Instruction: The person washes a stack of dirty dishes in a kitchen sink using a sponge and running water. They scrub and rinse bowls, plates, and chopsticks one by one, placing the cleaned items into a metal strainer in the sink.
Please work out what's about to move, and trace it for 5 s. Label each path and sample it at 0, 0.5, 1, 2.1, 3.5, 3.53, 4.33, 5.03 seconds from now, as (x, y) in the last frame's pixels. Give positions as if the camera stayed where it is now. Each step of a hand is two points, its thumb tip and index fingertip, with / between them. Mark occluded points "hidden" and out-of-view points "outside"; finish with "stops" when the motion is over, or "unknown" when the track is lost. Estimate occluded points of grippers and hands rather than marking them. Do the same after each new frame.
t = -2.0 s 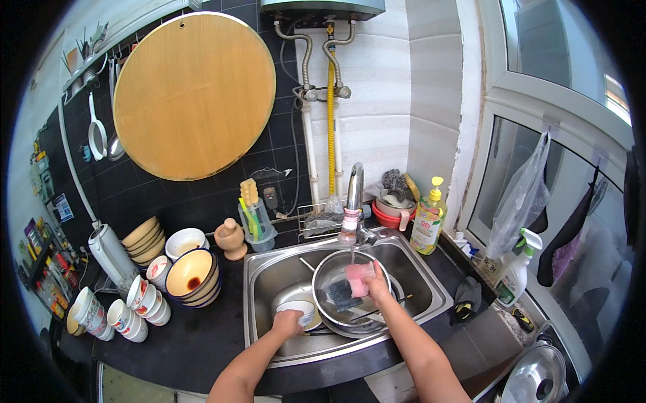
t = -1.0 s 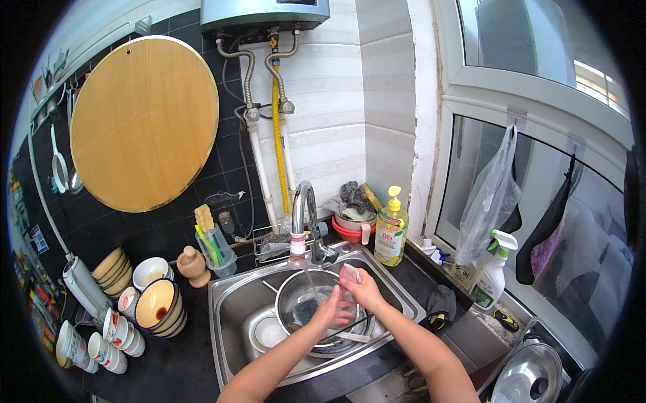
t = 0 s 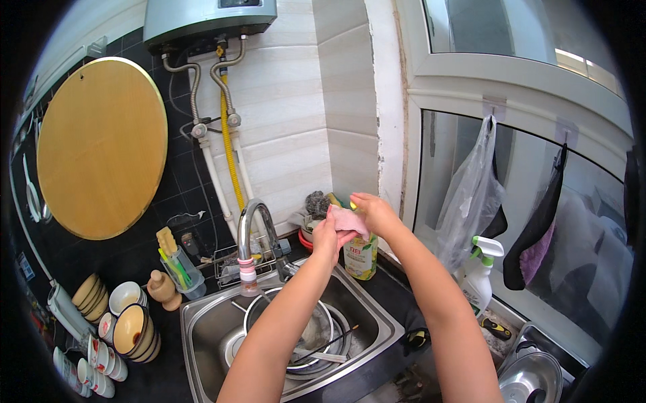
pink sponge: (348, 222) (350, 222) (302, 318) (325, 321) (242, 348) (240, 346) (226, 329) (249, 342)
small white patterned bowl: (238, 350) (238, 350) (238, 350) (222, 337) (251, 340) (249, 340) (237, 356) (225, 332)
left hand: (330, 211)/(340, 212) (334, 213)/(346, 214) (275, 301)/(286, 303) (222, 360)/(223, 358) (251, 348)/(254, 342) (250, 350)/(253, 343) (238, 362)/(240, 355) (211, 337)/(214, 328)
right hand: (362, 212)/(353, 197) (363, 215)/(353, 201) (303, 306)/(302, 303) (331, 315)/(329, 314) (250, 358)/(238, 344) (248, 353)/(238, 338) (228, 336)/(225, 321) (248, 336)/(251, 318)

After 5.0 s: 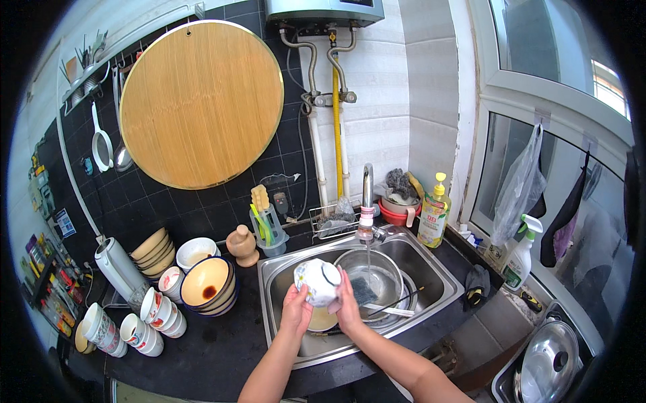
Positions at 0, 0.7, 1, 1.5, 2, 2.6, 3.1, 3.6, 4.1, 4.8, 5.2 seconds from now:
pink sponge: (337, 292) (332, 279) (339, 273) (349, 296) (350, 288) (330, 312) (321, 315) (343, 293) (385, 277) (391, 278) (390, 278)
small white patterned bowl: (318, 281) (322, 292) (328, 287) (327, 285) (327, 301) (318, 306) (317, 303) (306, 302) (317, 341) stops
larger white bowl: (321, 319) (321, 319) (321, 319) (321, 319) (321, 319) (321, 319) (321, 319) (321, 319) (321, 319) (321, 319) (318, 303)
left hand: (305, 285)/(307, 277) (305, 290)/(309, 283) (311, 286)/(315, 278) (335, 312)/(337, 306) (313, 301)/(314, 296) (302, 301)/(309, 299) (299, 301)/(303, 298) (291, 312)/(292, 303) (299, 339)/(299, 337) (304, 329)/(301, 330) (302, 321)/(299, 322)
right hand: (340, 285)/(340, 271) (335, 279)/(331, 266) (349, 268)/(335, 264) (334, 289)/(339, 287) (346, 299)/(350, 286) (331, 332)/(322, 306) (328, 320)/(313, 311) (341, 298)/(337, 289) (382, 276)/(383, 270) (390, 275)/(392, 270) (388, 275)/(390, 271)

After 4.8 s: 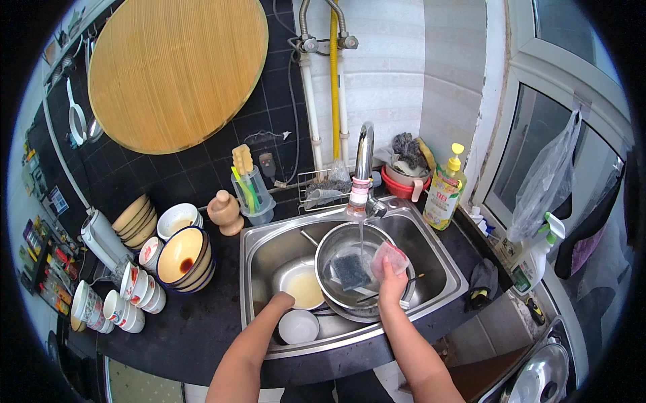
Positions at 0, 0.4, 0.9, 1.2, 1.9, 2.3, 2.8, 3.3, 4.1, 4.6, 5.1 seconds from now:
pink sponge: (389, 262) (387, 262) (375, 264) (352, 277) (287, 289) (295, 286) (294, 263) (314, 286) hidden hidden (287, 292)
larger white bowl: (303, 288) (303, 283) (301, 283) (287, 280) (274, 293) (274, 297) (286, 305) (252, 294) (264, 299) (255, 293) (263, 293)
left hand: (291, 303)/(289, 304) (290, 295)/(288, 295) (290, 279)/(279, 270) (286, 274)/(277, 259) (271, 283)/(277, 278) (275, 281)/(282, 277) (292, 299)/(296, 281) (274, 295)/(266, 273) (283, 295)/(280, 274) (267, 281)/(275, 275) (267, 280)/(277, 274)
right hand: (388, 258)/(391, 252) (385, 258)/(388, 253) (373, 263)/(374, 257) (357, 274)/(357, 266) (285, 301)/(280, 289) (300, 301)/(287, 290) (295, 283)/(294, 279) (313, 287)/(317, 286) (300, 268)/(298, 264) (282, 326)/(273, 285) (297, 319)/(279, 287)

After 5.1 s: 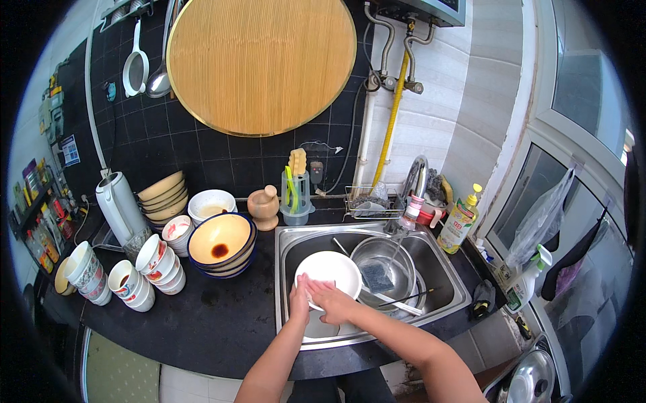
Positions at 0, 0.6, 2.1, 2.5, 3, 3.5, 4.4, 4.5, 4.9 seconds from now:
pink sponge: (317, 290) hidden (342, 251) (352, 246) (328, 263) (344, 267) (346, 284) (341, 286) (362, 273)
larger white bowl: (328, 280) (331, 287) (342, 281) (343, 271) (331, 262) (333, 267) (344, 264) (337, 266) (319, 275)
left hand: (298, 277)/(306, 274) (302, 276)/(318, 281) (339, 291)/(339, 277) (331, 275)/(331, 262) (320, 259)/(321, 251) (318, 257)/(321, 250) (343, 273)/(341, 265) (337, 274)/(336, 267) (320, 273)/(319, 268)
right hand: (322, 317)/(309, 285) (319, 313)/(332, 299) (344, 259)/(339, 242) (355, 243)/(347, 235) (330, 268)/(335, 248) (345, 269)/(347, 253) (356, 261)/(332, 266) (346, 266)/(329, 271) (363, 270)/(357, 269)

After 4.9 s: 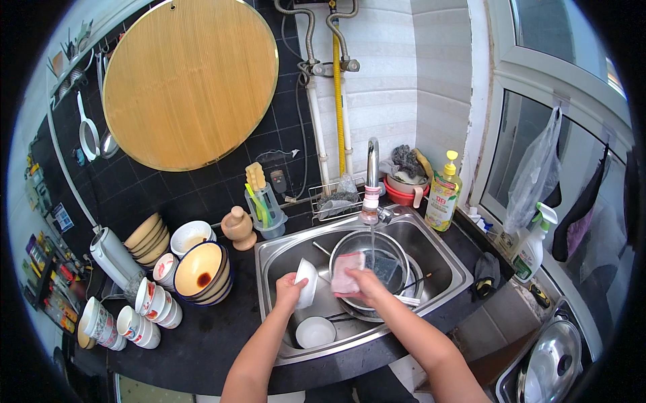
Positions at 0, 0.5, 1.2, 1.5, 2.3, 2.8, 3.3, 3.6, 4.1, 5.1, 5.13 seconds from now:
pink sponge: (347, 273) (413, 268) (414, 271) (414, 271) (411, 271) (409, 270) (404, 274) (383, 279) (330, 258) (346, 260) (343, 261)
bunch of chopsticks: (402, 297) (402, 297) (402, 297) (402, 297) (410, 267) (391, 261) (320, 281) (287, 292) (200, 321) (245, 339) (237, 343)
left hand: (308, 280)/(306, 275) (319, 298)/(317, 293) (340, 290)/(340, 289) (380, 298)/(385, 293) (381, 284)/(376, 295) (357, 273)/(360, 275) (313, 283)/(312, 289) (319, 295)/(325, 295) (332, 303)/(332, 304) (303, 294)/(317, 301) (307, 295)/(321, 302)
right hand: (347, 270)/(342, 270) (412, 265)/(410, 259) (416, 266)/(412, 262) (415, 265)/(412, 262) (413, 265)/(410, 262) (410, 264)/(406, 261) (403, 267)/(398, 262) (379, 271)/(377, 263) (321, 266)/(328, 245) (342, 259)/(354, 252) (337, 261)/(350, 253)

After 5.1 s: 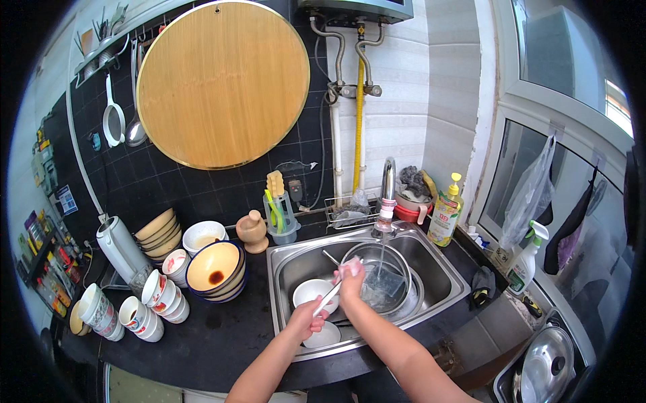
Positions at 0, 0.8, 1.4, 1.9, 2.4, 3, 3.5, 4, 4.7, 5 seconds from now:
pink sponge: (350, 269) (351, 260) (319, 293) (340, 265) (352, 266) (350, 263) (343, 272) (316, 293) (326, 277) (330, 275)
bunch of chopsticks: (327, 297) (328, 289) (336, 279) (335, 297) (341, 297) (338, 297) (337, 295) (339, 275) (335, 270) (330, 263)
left hand: (319, 297)/(331, 304) (321, 310)/(324, 314) (323, 308)/(327, 307) (327, 312)/(332, 312) (322, 316)/(322, 306) (330, 318)/(334, 317) (329, 312)/(332, 312) (321, 309)/(323, 311) (323, 303)/(329, 304) (298, 277)/(313, 293)
right hand: (346, 268)/(357, 263) (354, 260)/(357, 250) (320, 294)/(313, 281) (340, 269)/(337, 255) (350, 262)/(367, 254) (355, 257)/(350, 250) (341, 272)/(337, 263) (314, 294)/(309, 286) (329, 268)/(324, 264) (330, 280)/(331, 271)

